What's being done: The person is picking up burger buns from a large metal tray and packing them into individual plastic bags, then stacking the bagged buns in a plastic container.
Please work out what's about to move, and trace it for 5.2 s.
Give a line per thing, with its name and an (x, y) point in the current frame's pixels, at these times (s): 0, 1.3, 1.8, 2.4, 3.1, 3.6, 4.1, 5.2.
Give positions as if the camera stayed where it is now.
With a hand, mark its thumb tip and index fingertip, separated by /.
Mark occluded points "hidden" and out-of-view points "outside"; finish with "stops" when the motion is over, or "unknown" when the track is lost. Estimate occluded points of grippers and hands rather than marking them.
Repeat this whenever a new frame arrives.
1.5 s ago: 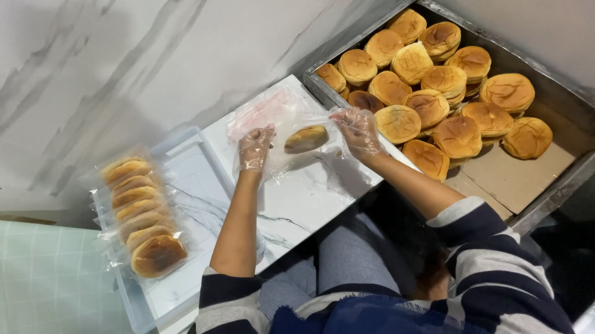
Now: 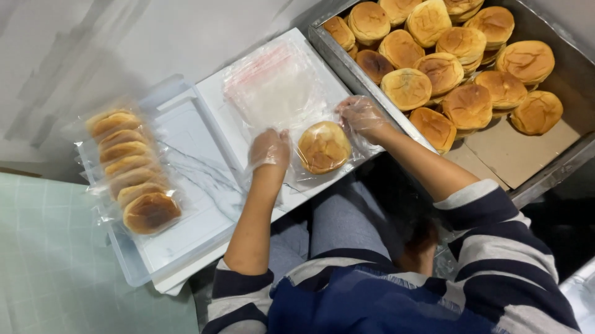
golden bun in clear plastic bag: (324, 148) (253, 137) (287, 138) (334, 154) (334, 154) (326, 153) (329, 148) (142, 236)
left hand: (286, 131)/(279, 142) (198, 134)/(212, 134) (239, 128)/(244, 133) (303, 149)/(298, 142) (299, 143)/(297, 143) (295, 138)/(292, 136) (286, 143)/(290, 146) (81, 254)/(87, 256)
right hand: (340, 108)/(338, 113) (329, 164)/(328, 152) (360, 99)/(358, 98) (346, 129)/(349, 130) (355, 185)/(365, 163) (353, 121)/(348, 112) (343, 112)/(345, 112) (160, 197)/(164, 201)

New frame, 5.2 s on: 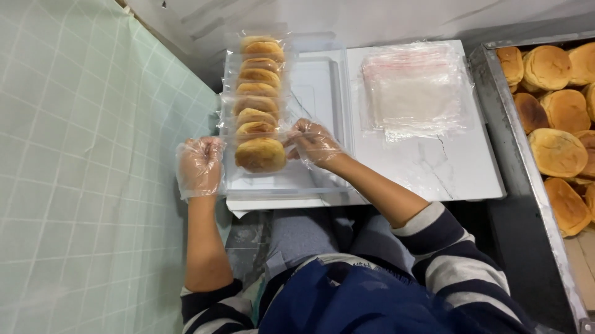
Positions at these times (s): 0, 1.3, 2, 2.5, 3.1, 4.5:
left hand: (216, 142)/(219, 146) (262, 168)/(257, 179) (260, 168)/(257, 178) (261, 168)/(258, 178) (263, 162)/(257, 173) (260, 164)/(254, 173)
right hand: (291, 132)/(289, 137) (300, 120)/(293, 124) (294, 120)/(289, 129) (290, 101)/(288, 111) (273, 119)/(278, 114) (266, 138)/(271, 135)

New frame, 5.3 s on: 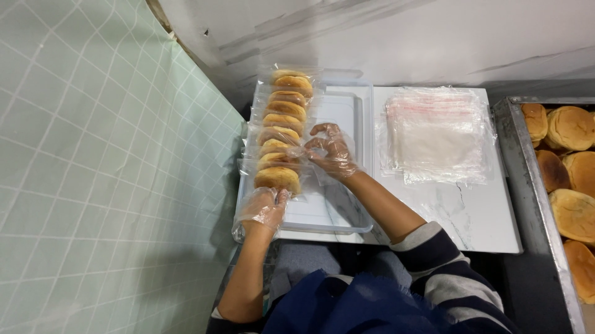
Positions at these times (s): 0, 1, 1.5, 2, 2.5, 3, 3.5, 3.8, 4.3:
golden bun in clear plastic bag: (277, 181) (277, 182) (280, 183) (280, 184) (280, 184) (283, 184) (286, 179) (298, 173) (299, 184)
left hand: (283, 192)/(274, 199) (283, 194)/(274, 201) (286, 195)/(277, 200) (287, 195)/(278, 201) (287, 195)/(277, 201) (288, 195)/(278, 201) (288, 188)/(277, 201) (332, 184)/(325, 179) (436, 151)/(430, 134)
right hand: (304, 153)/(306, 150) (295, 152)/(301, 146) (311, 118)/(320, 92) (310, 124)/(310, 117) (302, 113)/(305, 104) (301, 116)/(307, 91) (373, 115)/(380, 99) (568, 131)/(532, 130) outside/(587, 166)

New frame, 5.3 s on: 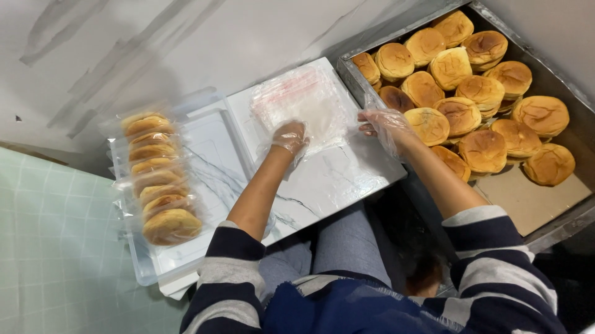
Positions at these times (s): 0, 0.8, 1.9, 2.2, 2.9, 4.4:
clear plastic bag: (299, 107) (305, 113) (294, 109) (302, 109) (302, 110) (291, 87)
left hand: (309, 138)/(302, 135) (287, 123)/(278, 127) (275, 97)/(265, 90) (310, 124)/(306, 109) (315, 141)/(306, 135) (275, 85)/(275, 87)
right hand: (371, 111)/(362, 114) (342, 114)/(342, 113) (351, 112)/(354, 109) (340, 115)/(344, 112) (341, 116)/(348, 112) (330, 148)/(336, 137)

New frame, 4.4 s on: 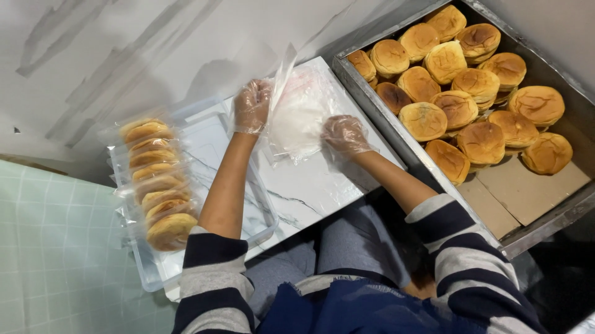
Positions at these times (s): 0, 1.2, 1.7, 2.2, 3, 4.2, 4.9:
clear plastic bag: (282, 88) (292, 115) (288, 115) (292, 109) (359, 91) (370, 118) (308, 115)
left hand: (265, 87)/(265, 89) (253, 88)/(235, 78) (246, 92)/(242, 86) (237, 100)/(234, 87) (331, 97)/(332, 97) (363, 118)/(362, 116) (318, 79)/(316, 80)
right hand: (324, 147)/(330, 137) (327, 125)/(327, 119) (309, 116)/(307, 113) (327, 83)/(328, 88) (392, 107)/(398, 105) (374, 121)/(381, 117) (520, 71)/(520, 71)

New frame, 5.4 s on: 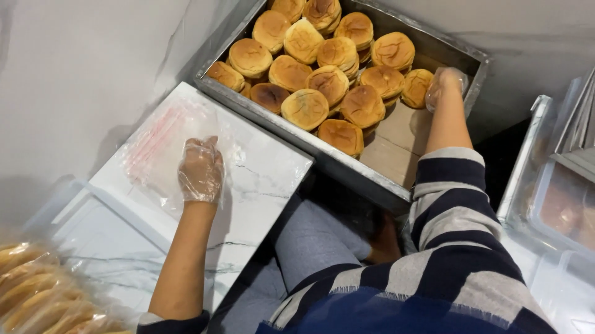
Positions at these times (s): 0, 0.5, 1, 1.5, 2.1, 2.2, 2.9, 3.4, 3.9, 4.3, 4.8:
orange-brown burger bun with creased top: (420, 88) (416, 90) (433, 70) (307, 76) (253, 146) (250, 144) (239, 141) (236, 165) (232, 168) (234, 179) (228, 159)
clear plastic bag: (206, 162) (212, 161) (216, 162) (218, 163) (228, 161) (230, 164) (211, 154) (223, 195) (219, 195) (216, 179) (209, 174)
left hand: (215, 145)/(209, 149) (220, 148)/(218, 148) (216, 148)/(218, 141) (213, 148)/(214, 139) (223, 148)/(222, 138) (228, 147)/(226, 138) (238, 144)/(237, 147) (201, 145)/(192, 134) (208, 167)/(208, 165) (217, 149)/(217, 146) (172, 165)/(177, 164)
right hand: (439, 79)/(437, 76) (424, 101)/(429, 97) (438, 51)/(442, 58) (318, 61)/(319, 60) (246, 129)/(253, 126) (247, 127)/(254, 124) (243, 139)/(249, 126) (239, 155)/(237, 142) (238, 158)/(238, 148) (239, 165)/(235, 155) (239, 148)/(237, 140)

